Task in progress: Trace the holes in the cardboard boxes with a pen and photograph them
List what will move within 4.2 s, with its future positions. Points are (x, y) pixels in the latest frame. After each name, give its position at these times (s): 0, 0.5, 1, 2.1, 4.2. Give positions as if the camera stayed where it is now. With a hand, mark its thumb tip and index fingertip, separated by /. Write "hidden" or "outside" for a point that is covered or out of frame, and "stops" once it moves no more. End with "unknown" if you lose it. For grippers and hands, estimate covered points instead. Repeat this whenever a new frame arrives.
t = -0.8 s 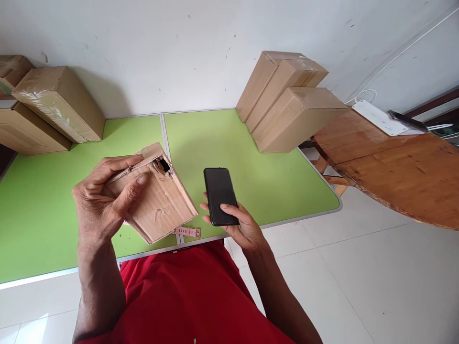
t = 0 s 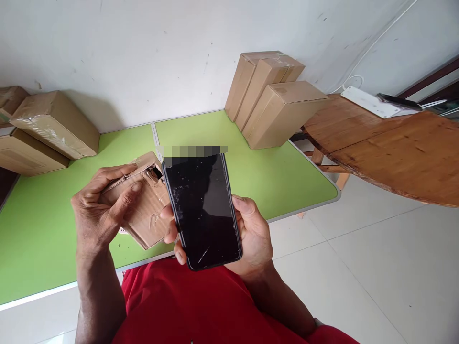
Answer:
cardboard box with a squarish corner hole: (142, 204) (128, 175) (121, 190) (142, 206) (232, 132)
black smartphone: (202, 208) (162, 219) (158, 219) (200, 201) (212, 206)
left hand: (141, 184)/(136, 170) (137, 188)/(138, 181) (136, 189)/(135, 179) (136, 184)/(130, 173) (220, 163)/(205, 126)
right hand: (227, 191)/(182, 199) (191, 193)/(152, 212) (185, 192)/(147, 220) (200, 192)/(204, 200) (255, 149)/(268, 117)

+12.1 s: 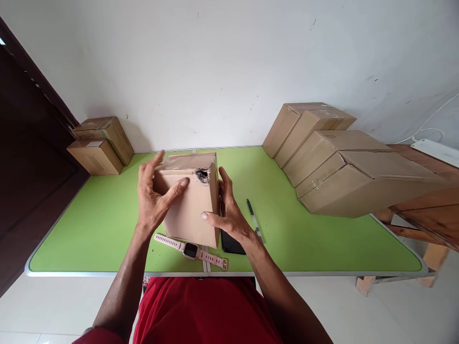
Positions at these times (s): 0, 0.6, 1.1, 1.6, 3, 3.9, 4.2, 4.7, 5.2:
taped cardboard box with a round corner hole: (188, 199) (193, 191) (190, 188) stops
clear pen with black cap: (255, 221) (255, 221) (255, 221) (255, 221) (265, 219) (231, 178) (233, 179) (239, 183) (261, 180)
left hand: (185, 179)/(165, 155) (192, 173)/(180, 168) (202, 171)/(180, 169) (196, 174)/(180, 169) (191, 190)/(181, 159) (190, 182)/(180, 159) stops
right hand: (203, 213)/(219, 166) (208, 172)/(204, 161) (204, 173)/(200, 158) (206, 172)/(202, 164) (278, 212)/(272, 219) (211, 174)/(208, 171) (211, 175)/(208, 172) (215, 178)/(212, 181) (238, 171)/(235, 168)

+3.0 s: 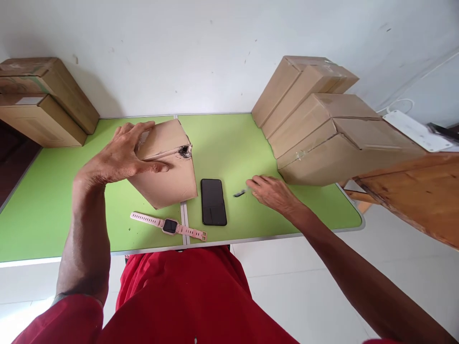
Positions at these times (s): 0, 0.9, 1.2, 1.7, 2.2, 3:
clear pen with black cap: (245, 191) (214, 150) (216, 152) (224, 157) (257, 153) (232, 199)
left hand: (166, 165)/(154, 125) (164, 155)/(153, 126) (165, 156)/(152, 124) (159, 157)/(152, 124) (162, 156)/(151, 123) (163, 155)/(152, 122)
right hand: (258, 183)/(251, 190) (188, 144)/(185, 141) (188, 145)/(185, 142) (194, 150)/(190, 153) (222, 140)/(219, 137) (236, 192)/(220, 188)

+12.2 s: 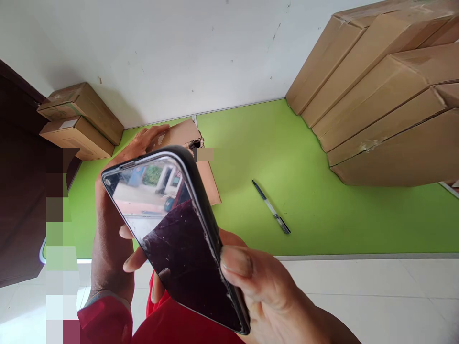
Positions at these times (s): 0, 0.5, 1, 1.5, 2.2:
taped cardboard box with a round corner hole: (188, 145) (174, 156) (160, 167) (183, 169) (180, 170)
black smartphone: (179, 234) (193, 191) (210, 186) (241, 208) (235, 207)
left hand: (172, 163)/(169, 129) (169, 167)/(173, 151) (173, 162)/(172, 131) (181, 164)/(171, 130) (179, 166)/(169, 131)
right hand: (222, 243)/(148, 258) (216, 167)/(176, 169) (230, 159)/(179, 173) (239, 185)/(238, 199) (240, 196)/(240, 196)

